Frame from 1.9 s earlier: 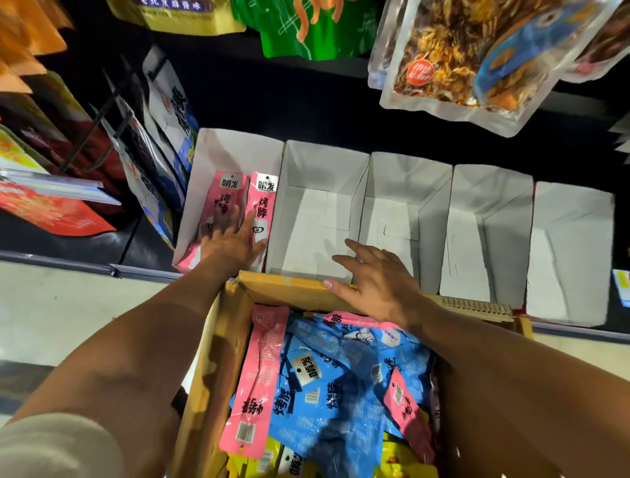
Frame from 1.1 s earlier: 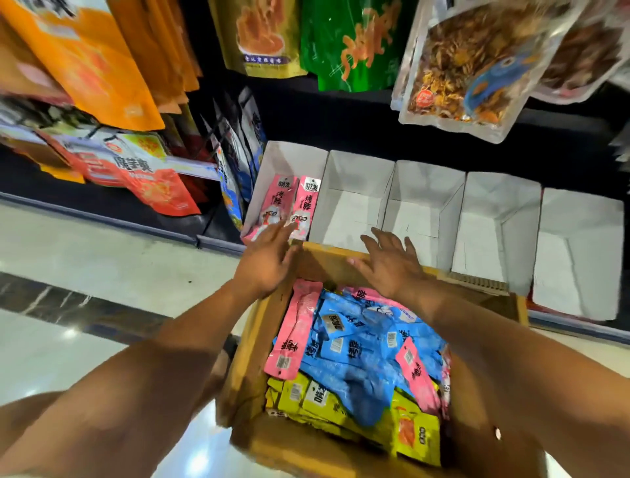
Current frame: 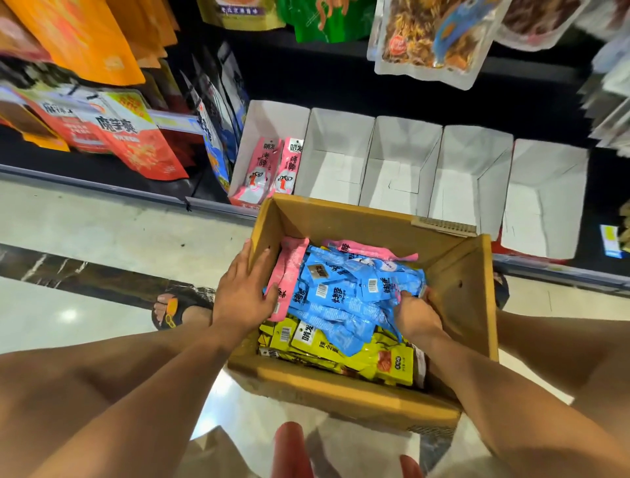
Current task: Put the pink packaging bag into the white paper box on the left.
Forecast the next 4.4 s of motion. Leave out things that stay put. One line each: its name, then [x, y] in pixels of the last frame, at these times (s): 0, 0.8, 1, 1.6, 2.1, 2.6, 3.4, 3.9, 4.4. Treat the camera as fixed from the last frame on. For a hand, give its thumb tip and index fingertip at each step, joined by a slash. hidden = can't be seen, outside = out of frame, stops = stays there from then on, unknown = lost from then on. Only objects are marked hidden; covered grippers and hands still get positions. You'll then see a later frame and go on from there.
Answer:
pink snack packet: [380, 297] [360, 287] [347, 286] [337, 289] [334, 286] [341, 233] [311, 192] [314, 189] [314, 181]
pink snack packet: [420, 365] [420, 365] [420, 365] [420, 350] [424, 325] [415, 265] [347, 199] [363, 182] [357, 190]
left hand: [275, 284]/[265, 250] [356, 290]/[358, 280] [350, 292]/[352, 289] [339, 291]/[342, 289] [334, 287]/[337, 290] [342, 237]/[348, 227] [342, 179]/[333, 179] [319, 167]/[316, 178] [333, 172]/[326, 167]
right hand: [402, 305]/[405, 303] [381, 253]/[371, 248] [380, 243]/[371, 247] [411, 318]/[412, 327] [429, 302]/[423, 307] [453, 225]/[435, 224] [363, 195]/[347, 170] [382, 171]/[369, 148] [365, 162]/[359, 172]

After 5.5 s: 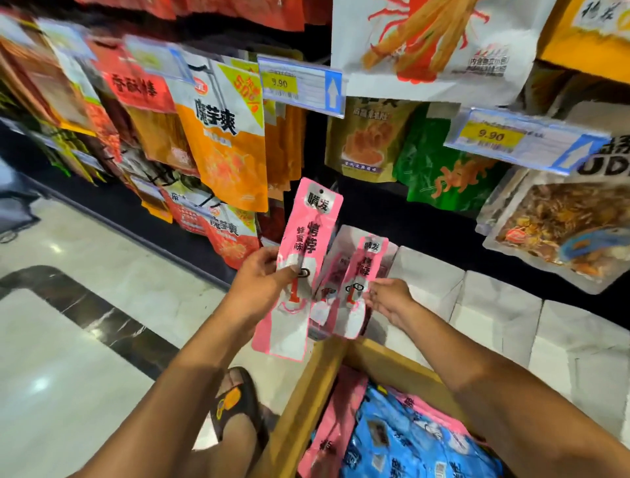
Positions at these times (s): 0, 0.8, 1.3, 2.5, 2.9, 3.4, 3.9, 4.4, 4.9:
pink snack packet: [297, 269] [266, 260] [295, 257] [362, 285] [360, 287] stops
pink snack packet: [356, 286] [332, 289] [329, 277] stops
left hand: [297, 266]/[297, 258] [264, 254]/[264, 247] [292, 261]/[292, 248] [359, 284]/[357, 281] [353, 288]/[353, 287] [353, 295]/[353, 283] [366, 308]/[364, 285] [366, 306]/[365, 284] [368, 315]/[366, 303]
right hand: [370, 288]/[370, 283] [326, 291]/[333, 288] [401, 328]/[401, 319] [427, 346]/[430, 339] [428, 346]/[430, 337] [428, 348]/[430, 338] [427, 348]/[429, 338] [427, 348]/[429, 340] [433, 349]/[430, 347]

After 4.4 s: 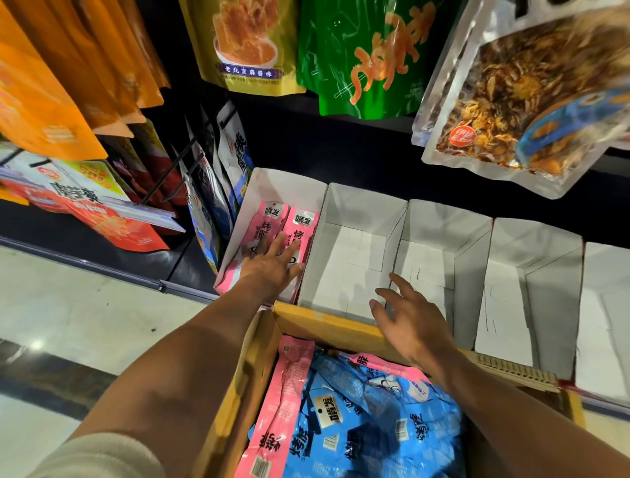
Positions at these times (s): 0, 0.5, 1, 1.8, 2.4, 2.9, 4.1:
pink snack packet: [279, 406] [279, 406] [279, 406] [282, 408] [264, 458] [280, 360] [282, 341]
pink snack packet: [388, 367] [388, 367] [388, 367] [388, 367] [388, 367] [388, 367] [382, 392]
left hand: [301, 264]/[297, 238] [293, 278]/[293, 262] [253, 435]/[235, 379] [248, 440]/[236, 381] outside/[286, 442] [297, 389]/[301, 372] [301, 347]/[306, 338]
right hand: [374, 302]/[376, 290] [380, 302]/[379, 298] [337, 415]/[328, 396] outside/[266, 472] [305, 423]/[273, 437] [388, 378]/[374, 378] [463, 425]/[443, 428]

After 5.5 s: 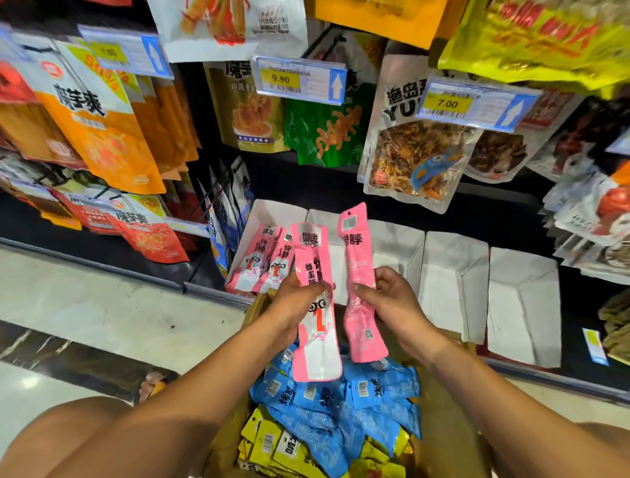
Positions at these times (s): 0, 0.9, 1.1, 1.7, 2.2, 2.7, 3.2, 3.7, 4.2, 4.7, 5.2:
pink snack packet: [315, 302] [277, 302] [251, 309] [210, 304] [208, 301] [221, 292] [263, 241] [271, 257] [270, 254] [259, 263] [259, 263]
pink snack packet: [360, 283] [317, 284] [291, 266] [265, 252] [264, 261] [280, 258] stops
left hand: [331, 289]/[328, 277] [284, 291]/[292, 276] [257, 300]/[266, 285] [213, 281]/[216, 275] [212, 280]/[214, 270] [227, 278]/[232, 270] [262, 239]/[263, 236] [271, 255]/[271, 255] [267, 271]/[263, 260] [279, 383]/[284, 355] [282, 461]/[288, 443]
right hand: [352, 287]/[360, 281] [305, 288]/[309, 271] [274, 267]/[281, 258] [265, 261]/[263, 259] [260, 271]/[261, 261] [330, 286]/[339, 277] [333, 284]/[338, 277] [334, 284]/[341, 273] [332, 287]/[341, 276] [341, 382]/[350, 348] outside/[336, 459]

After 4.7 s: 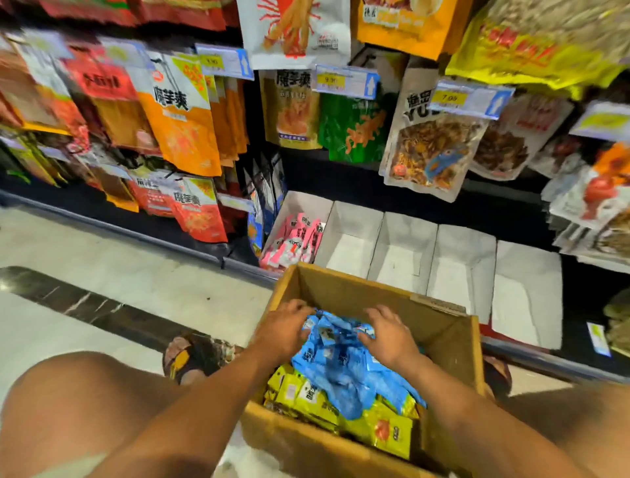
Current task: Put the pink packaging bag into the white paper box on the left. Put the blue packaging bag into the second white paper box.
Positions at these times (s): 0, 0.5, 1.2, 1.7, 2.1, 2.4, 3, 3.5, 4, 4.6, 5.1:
blue snack packet: hidden hidden [338, 358] [339, 359] [347, 294] [322, 273] [272, 270] [279, 287] [310, 293] [299, 275] [284, 266]
blue snack packet: hidden hidden hidden hidden hidden hidden [355, 324] [347, 292] [352, 296] [334, 260] [354, 268]
left hand: [307, 330]/[311, 310] [306, 395]/[311, 385] [295, 388]/[297, 375] [301, 345]/[299, 352] [341, 284]/[344, 293] [327, 256]/[331, 249] [278, 253]/[282, 250] [285, 267]/[290, 262] [336, 287]/[335, 275] [320, 257]/[316, 247] [293, 252]/[291, 239]
right hand: [359, 333]/[367, 309] [354, 421]/[351, 405] [352, 387]/[343, 382] [377, 361]/[362, 360] [378, 324]/[369, 315] [351, 304]/[343, 297] [366, 353]/[364, 339] [369, 280]/[365, 278] [375, 239]/[377, 231] [334, 300]/[331, 295] [373, 284]/[378, 286]

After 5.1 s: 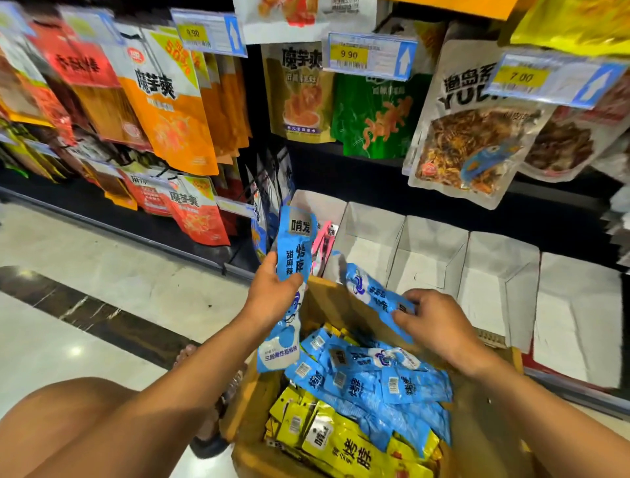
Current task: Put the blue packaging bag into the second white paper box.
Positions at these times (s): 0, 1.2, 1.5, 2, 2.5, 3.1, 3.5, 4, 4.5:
blue snack packet: [287, 289] [328, 270] [303, 274] [275, 258] [272, 263] [284, 269] [303, 266] [341, 255] [365, 259]
blue snack packet: [372, 294] [357, 283] [371, 255] [351, 251] [345, 259] [342, 256] [334, 241] stops
left hand: [298, 272]/[296, 256] [350, 268]/[347, 257] [306, 254]/[310, 245] [278, 235]/[277, 230] [276, 243]/[276, 237] [286, 248]/[284, 244] [304, 250]/[302, 246] [302, 256]/[302, 247] [310, 309]/[306, 275]
right hand: [395, 314]/[401, 316] [372, 283]/[371, 290] [382, 252]/[384, 255] [360, 251]/[363, 249] [341, 271]/[353, 269] [338, 274]/[336, 262] [308, 259]/[317, 245] [320, 255]/[347, 238] [349, 254]/[371, 244]

